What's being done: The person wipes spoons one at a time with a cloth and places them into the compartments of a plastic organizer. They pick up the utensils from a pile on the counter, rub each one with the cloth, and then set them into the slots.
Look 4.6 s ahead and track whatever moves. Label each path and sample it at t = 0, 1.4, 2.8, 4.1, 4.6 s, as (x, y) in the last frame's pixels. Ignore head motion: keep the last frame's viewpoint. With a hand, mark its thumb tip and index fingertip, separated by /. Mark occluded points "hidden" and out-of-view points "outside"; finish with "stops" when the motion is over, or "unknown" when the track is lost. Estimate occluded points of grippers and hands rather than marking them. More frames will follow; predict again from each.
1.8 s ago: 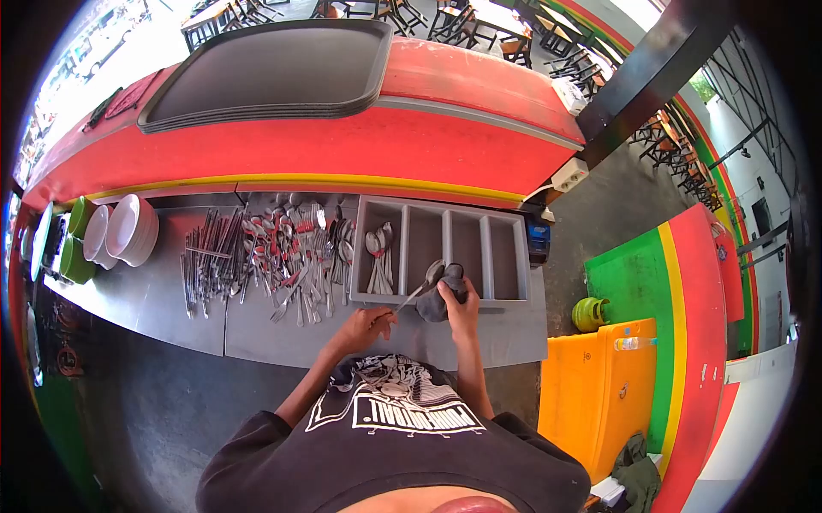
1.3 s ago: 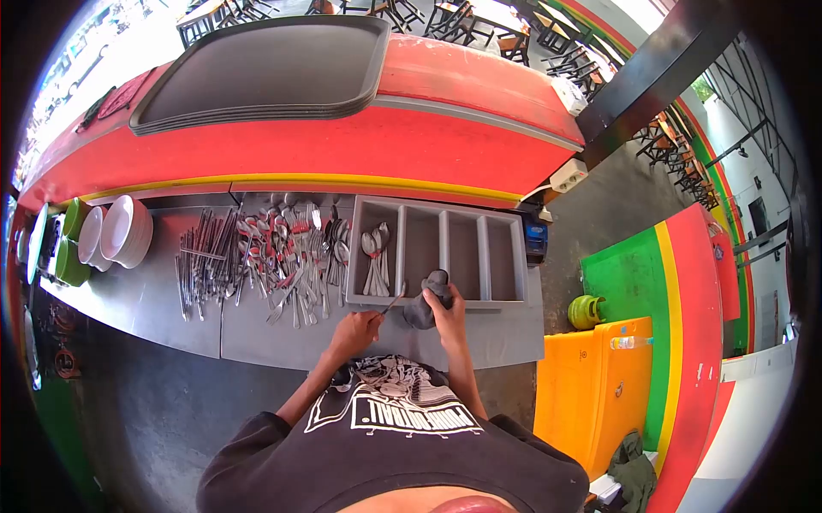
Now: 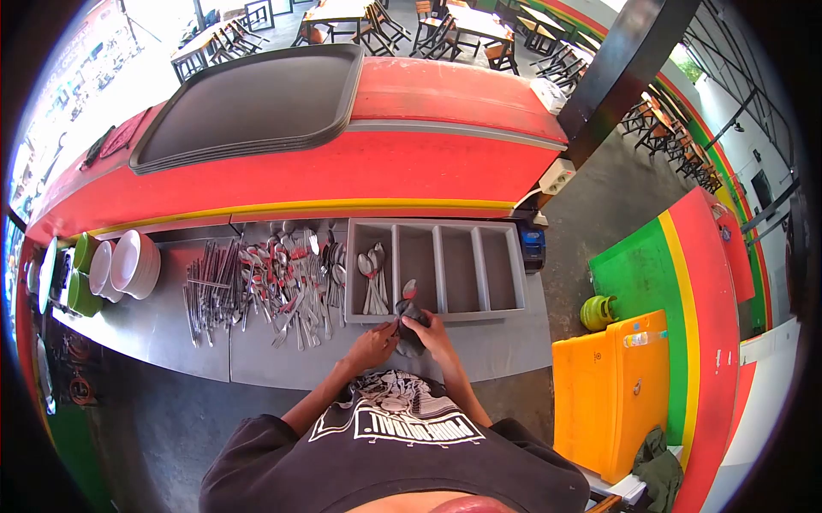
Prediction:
dark gray cloth: (410, 328) (392, 331) (394, 324) stops
metal spoon: (403, 309) (381, 304) (371, 288) stops
left hand: (396, 339)/(396, 321) (375, 338)/(374, 331) (354, 326)/(347, 322) (345, 324)/(338, 312) (348, 323)/(344, 318)
right hand: (406, 319)/(408, 315) (384, 328)/(387, 322) (391, 315)/(395, 310) stops

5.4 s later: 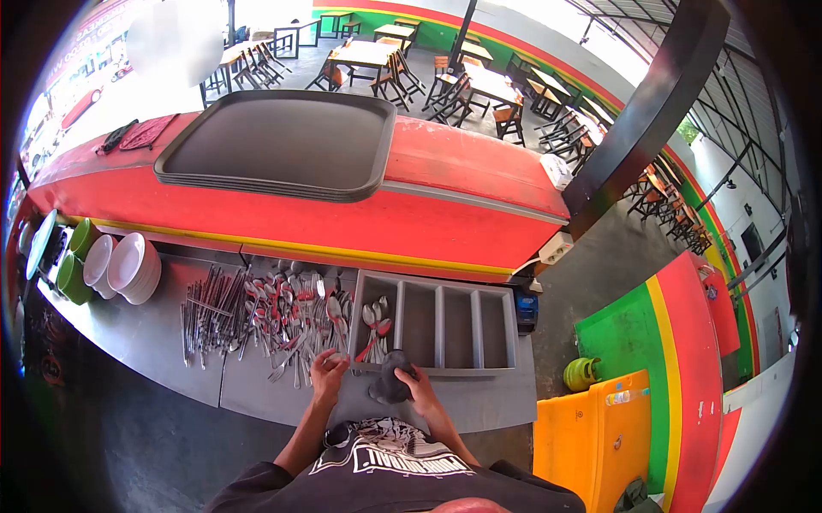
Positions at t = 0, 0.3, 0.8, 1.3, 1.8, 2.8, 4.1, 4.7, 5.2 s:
dark gray cloth: (392, 377) (384, 368) (382, 377) (377, 355) (377, 362) (384, 364) (387, 362) (383, 363) (367, 367)
metal spoon: (347, 362) (386, 344) (385, 353) (375, 352) (369, 338) (384, 342) (386, 349) (380, 356) (365, 364)
left hand: (345, 360)/(339, 354) (372, 374)/(376, 364) (372, 386)/(375, 378) (370, 367)/(371, 358) (369, 375)/(372, 363) (375, 377)/(373, 372) (377, 381)/(372, 381) (366, 388)/(362, 387) (348, 395)/(343, 395)
right hand: (398, 372)/(395, 365) (387, 376)/(388, 362) (379, 373)/(395, 359) (386, 355)/(396, 351) (373, 361)/(384, 352) (384, 356)/(385, 352) (386, 353)/(387, 349) (384, 358)/(385, 353) (367, 364)/(370, 359)

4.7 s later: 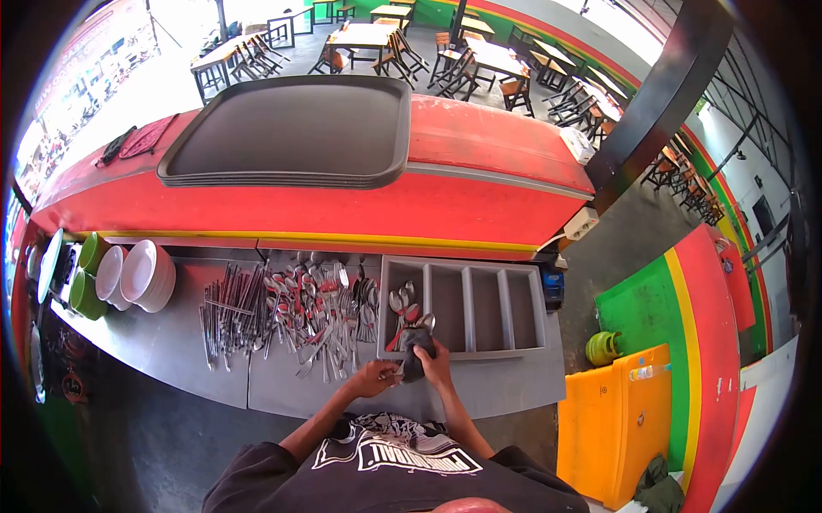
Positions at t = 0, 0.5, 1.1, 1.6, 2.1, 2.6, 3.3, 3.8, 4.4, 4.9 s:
dark gray cloth: (415, 351) (399, 357) (399, 330) (424, 353) (431, 340) (408, 342) (432, 336) (416, 341) (417, 345) (404, 348)
metal spoon: (412, 345) (400, 355) (400, 329) (410, 363) (405, 353) (395, 362) (396, 364) (399, 358) (401, 357) (391, 356)
left hand: (400, 379)/(395, 378) (382, 388)/(377, 388) (383, 362)/(382, 371) (393, 388)/(388, 394) (375, 373)/(375, 383) (375, 386)/(372, 393) (371, 385)/(370, 393) (374, 382)/(372, 390) (377, 379)/(377, 381) (371, 376)/(369, 377)
right hand: (416, 346)/(416, 341) (400, 354)/(402, 348) (403, 321)/(404, 317) (432, 340)/(437, 336) (447, 330)/(457, 330) (400, 339)/(417, 328) (429, 329)/(443, 325) (415, 332)/(428, 328) (413, 338)/(424, 334) (397, 343)/(405, 338)

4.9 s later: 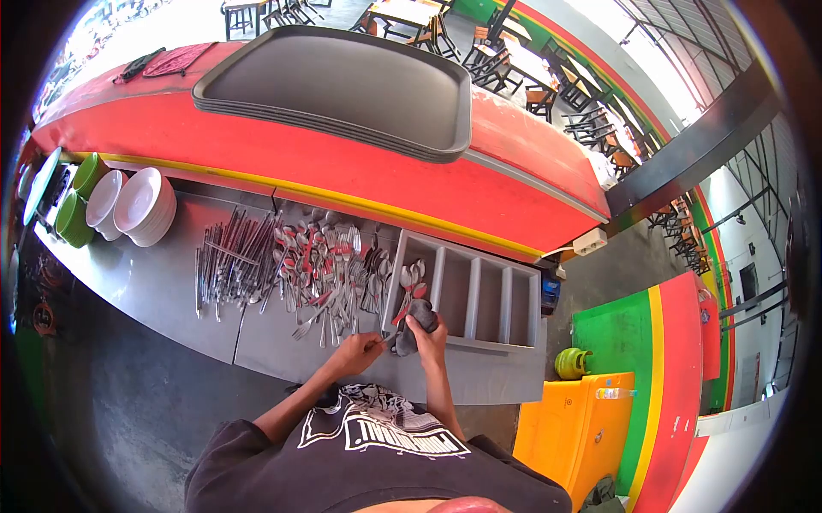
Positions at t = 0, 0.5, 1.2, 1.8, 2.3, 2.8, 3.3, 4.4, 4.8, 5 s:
dark gray cloth: (415, 324) (418, 325) (420, 326) (422, 333) (421, 343) (423, 344) (422, 347) stops
metal spoon: (402, 330) (403, 329) (402, 332) (406, 341) (393, 326) (395, 330) (403, 299) hidden hidden hidden
left hand: (383, 347)/(379, 348) (387, 344)/(381, 349) (387, 338)/(392, 357) (389, 347)/(391, 365) (382, 339)/(389, 345) (397, 340)/(400, 345) (386, 347)/(391, 351) (361, 332)/(353, 322) (373, 330)/(372, 332) (381, 331)/(378, 331)
right hand: (410, 318)/(417, 314) (428, 310)/(428, 308) (432, 310)/(426, 309) (443, 310)/(433, 320) (448, 318)/(442, 323) (448, 322)/(441, 326) (446, 323)/(440, 327) (439, 327)/(434, 330) stops

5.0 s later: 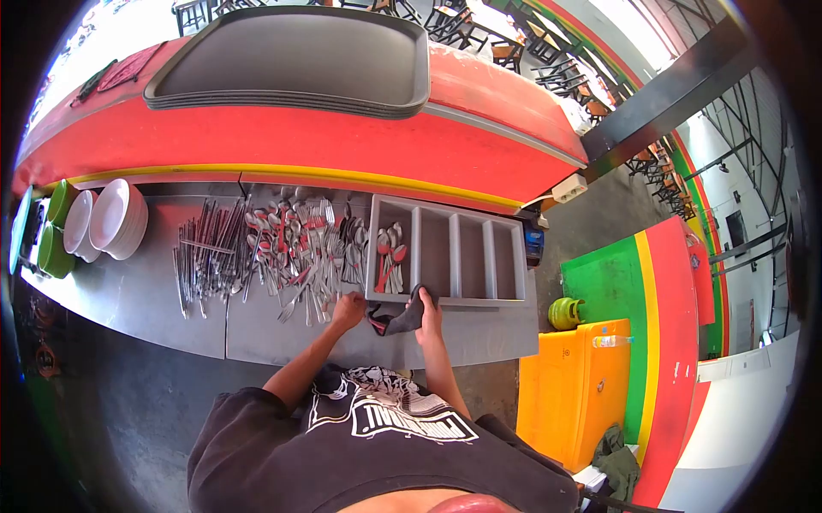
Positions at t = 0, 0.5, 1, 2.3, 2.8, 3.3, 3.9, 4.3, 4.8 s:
dark gray cloth: (405, 315) (404, 314) (404, 314) (406, 305) (395, 291) stops
metal spoon: hidden (353, 270) (356, 259) (395, 251) (393, 252) (407, 268) (401, 280) (398, 283) (394, 285)
left hand: (365, 301)/(363, 302) (361, 295)/(356, 291) (360, 294)/(354, 297) (381, 271)/(382, 274) (382, 272)/(379, 273) (388, 281)/(389, 276) (381, 298)/(383, 300) (379, 303)/(379, 304) (376, 302)/(375, 305)
right hand: (423, 290)/(419, 292) (422, 288)/(418, 291) (422, 289)/(419, 292) (426, 283)/(418, 282) (406, 280)/(407, 268) (396, 284)/(401, 277) stops

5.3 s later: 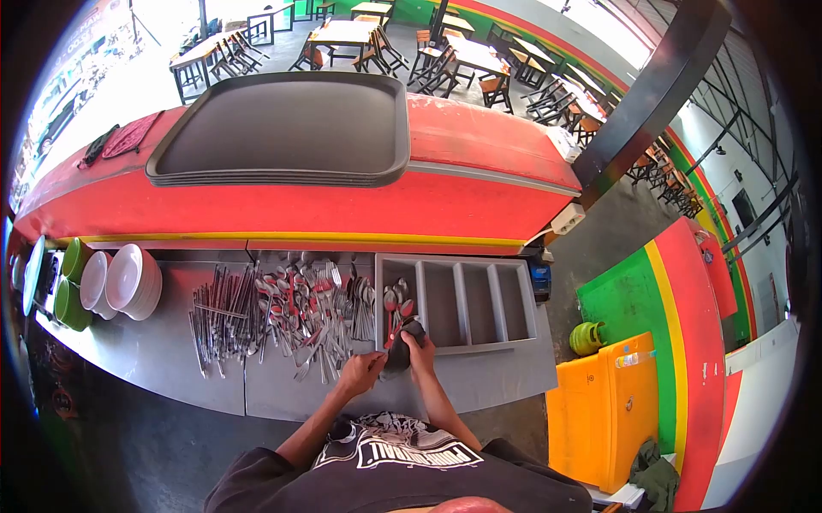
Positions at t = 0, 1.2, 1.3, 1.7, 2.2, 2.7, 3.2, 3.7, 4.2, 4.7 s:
left hand: (384, 359)/(384, 361) (381, 362)/(382, 362) (380, 363)/(382, 362) (379, 358)/(387, 365) (380, 356)/(380, 375) (373, 355)/(368, 378) (370, 349)/(369, 365) (384, 366)/(382, 377) (387, 372)/(382, 385) (372, 373)/(367, 384)
right hand: (404, 332)/(406, 332) (403, 334)/(404, 331) (403, 334)/(404, 331) (405, 332)/(407, 329) (404, 333)/(405, 330) (408, 331)/(409, 328) (415, 329)/(412, 328) (430, 331)/(422, 326) (424, 331)/(421, 327) (419, 332)/(419, 329)

